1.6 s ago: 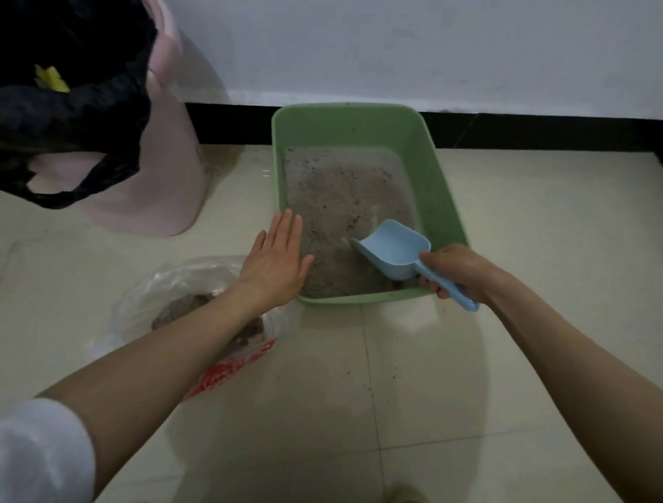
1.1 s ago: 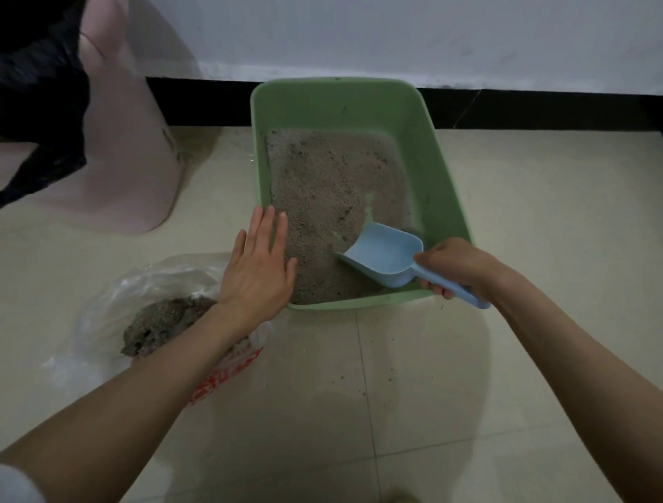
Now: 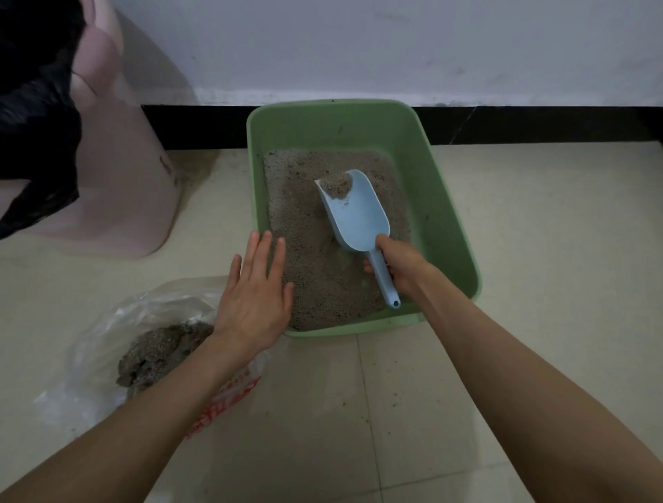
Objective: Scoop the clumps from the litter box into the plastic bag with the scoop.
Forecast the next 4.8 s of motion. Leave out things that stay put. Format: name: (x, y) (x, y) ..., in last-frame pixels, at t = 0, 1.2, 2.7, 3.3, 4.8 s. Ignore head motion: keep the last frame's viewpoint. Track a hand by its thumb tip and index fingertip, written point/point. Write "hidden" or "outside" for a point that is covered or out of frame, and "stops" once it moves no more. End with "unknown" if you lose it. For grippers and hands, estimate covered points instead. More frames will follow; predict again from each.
light blue plastic litter scoop: (362, 224) (387, 186) (392, 185) (386, 165) (318, 187)
left hand: (290, 278)/(277, 233) (286, 282)/(276, 239) (286, 281)/(277, 241) (284, 281)/(277, 241) (284, 290)/(274, 240)
right hand: (371, 241)/(368, 250) (396, 196)/(385, 202) (402, 195)/(393, 207) (397, 184)/(391, 193) (333, 169)/(347, 182)

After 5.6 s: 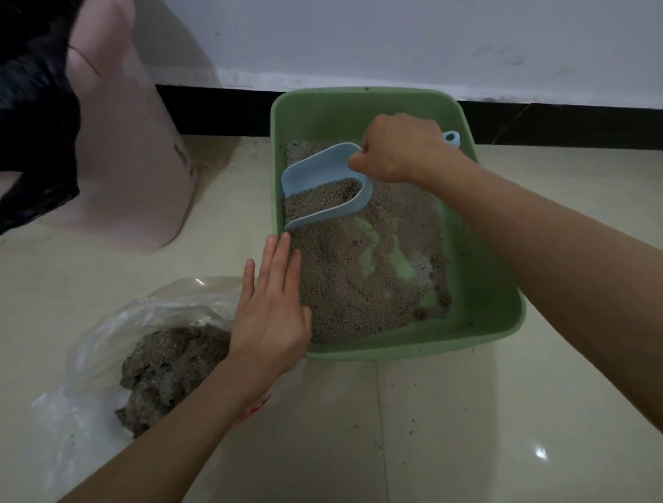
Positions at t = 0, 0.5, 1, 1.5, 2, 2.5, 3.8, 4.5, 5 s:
light blue plastic litter scoop: (341, 184) (338, 179) (336, 178) (335, 177) (335, 176) (338, 180) (380, 207) (216, 368) (257, 329)
left hand: (302, 302)/(293, 245) (303, 302)/(293, 247) (304, 299)/(293, 242) (303, 299)/(293, 243) (303, 301)/(292, 246) (304, 299)/(293, 242) (303, 294)/(292, 237) (98, 413)/(48, 374) (114, 418)/(93, 365)
right hand: (358, 152)/(377, 163) (351, 145)/(377, 155) (349, 143)/(374, 153) (347, 140)/(372, 150) (348, 139)/(371, 151) (349, 146)/(367, 158) (424, 223)/(430, 240) (252, 340)/(280, 366) (290, 311)/(315, 335)

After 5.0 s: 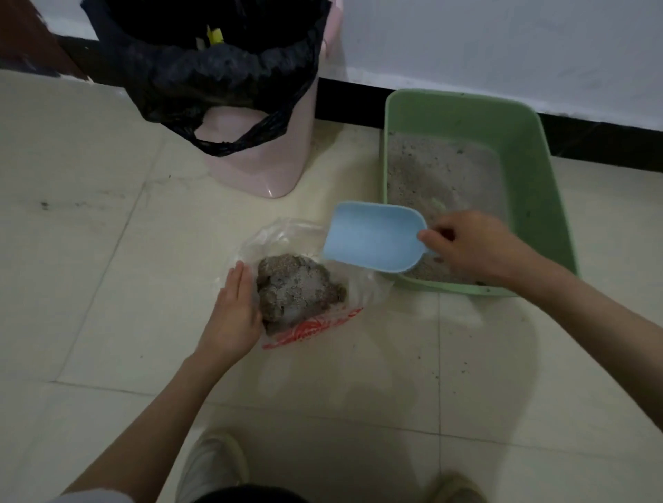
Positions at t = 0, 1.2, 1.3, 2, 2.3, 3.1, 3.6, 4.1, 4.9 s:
light blue plastic litter scoop: (388, 239) (429, 177) (429, 177) (438, 179) (442, 189) (431, 190) (449, 187) (354, 259) (443, 222)
left hand: (254, 302)/(244, 263) (393, 242)/(382, 199) (394, 242)/(381, 198) (394, 243)/(384, 198) (394, 242)/(382, 198) (392, 243)/(381, 199) (366, 240)/(360, 203) (245, 304)/(228, 304) (269, 279)/(267, 272)
right hand: (418, 226)/(428, 249) (449, 177)/(453, 180) (448, 177)/(452, 179) (463, 195)/(458, 202) (470, 197)/(467, 206) (457, 200)/(459, 208) (480, 203)/(475, 213) (384, 255)/(394, 269) (472, 237)/(480, 247)

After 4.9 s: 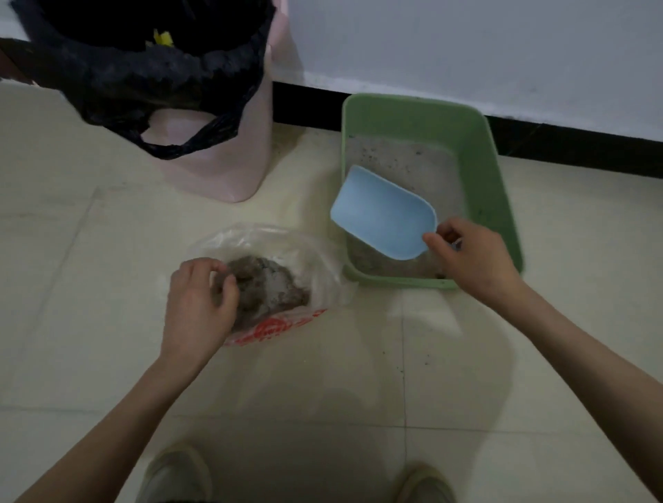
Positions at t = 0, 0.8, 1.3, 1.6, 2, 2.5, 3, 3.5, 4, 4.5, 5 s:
light blue plastic litter scoop: (396, 219) (484, 214) (487, 241) (490, 245) (486, 244) (466, 224) (446, 225) (427, 239) (410, 248) (410, 244) (394, 238)
left hand: (227, 282)/(225, 275) (371, 248)/(362, 218) (371, 250)/(364, 217) (371, 249)/(365, 217) (370, 249)/(366, 219) (370, 250)/(366, 219) (371, 250)/(366, 219) (369, 249)/(367, 220) (367, 250)/(359, 211) (365, 249)/(352, 211) (368, 247)/(352, 209)
right hand: (422, 232)/(431, 241) (511, 211)/(511, 210) (500, 223)/(501, 224) (500, 226)/(515, 227) (503, 223)/(514, 223) (475, 214)/(487, 205) (459, 193)/(458, 195) (431, 207)/(431, 204) (427, 220)/(438, 225) (436, 219)/(444, 227) (412, 207)/(408, 206)

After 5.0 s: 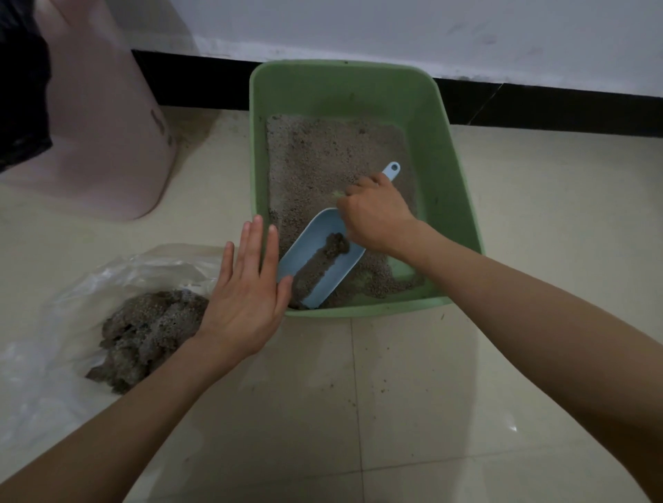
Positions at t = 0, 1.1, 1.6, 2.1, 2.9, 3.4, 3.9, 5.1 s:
light blue plastic litter scoop: (329, 248) (347, 224) (303, 228) (157, 328) (323, 225) (420, 168) (379, 149) (326, 165)
left hand: (286, 274)/(265, 224) (287, 275)/(263, 224) (213, 309)/(206, 254) (65, 378)/(48, 357) (163, 305)/(148, 254) (300, 211)/(280, 165) (291, 207)/(278, 171) (282, 203)/(258, 161)
right hand: (346, 209)/(345, 206) (381, 219)/(391, 234) (349, 238)/(357, 265) (163, 314)/(201, 300) (343, 249)/(359, 263) (422, 182)/(423, 203) (384, 154)/(384, 169) (337, 176)/(340, 189)

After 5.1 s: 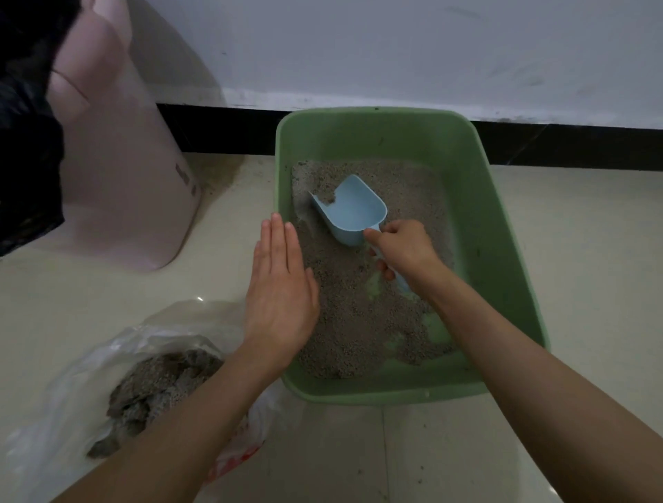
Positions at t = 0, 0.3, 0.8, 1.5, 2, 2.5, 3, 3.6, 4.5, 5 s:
light blue plastic litter scoop: (355, 218) (347, 209) (348, 208) (349, 195) (378, 206) (395, 270) (178, 450) (343, 336) (371, 336) (409, 230)
left hand: (307, 262)/(283, 218) (307, 263)/(281, 225) (306, 263)/(281, 225) (303, 264)/(280, 223) (294, 265)/(276, 218) (272, 304)/(265, 259) (71, 465)/(26, 410) (119, 431)/(126, 373) (296, 313)/(274, 280) (289, 318)/(277, 300)
right hand: (367, 229)/(371, 245) (355, 222)/(357, 236) (356, 223)/(356, 234) (363, 228)/(358, 224) (396, 248)/(388, 238) (427, 327)/(415, 314) (216, 431)/(223, 401) (401, 372)/(393, 384) (400, 346)/(422, 357) (432, 238)/(429, 252)

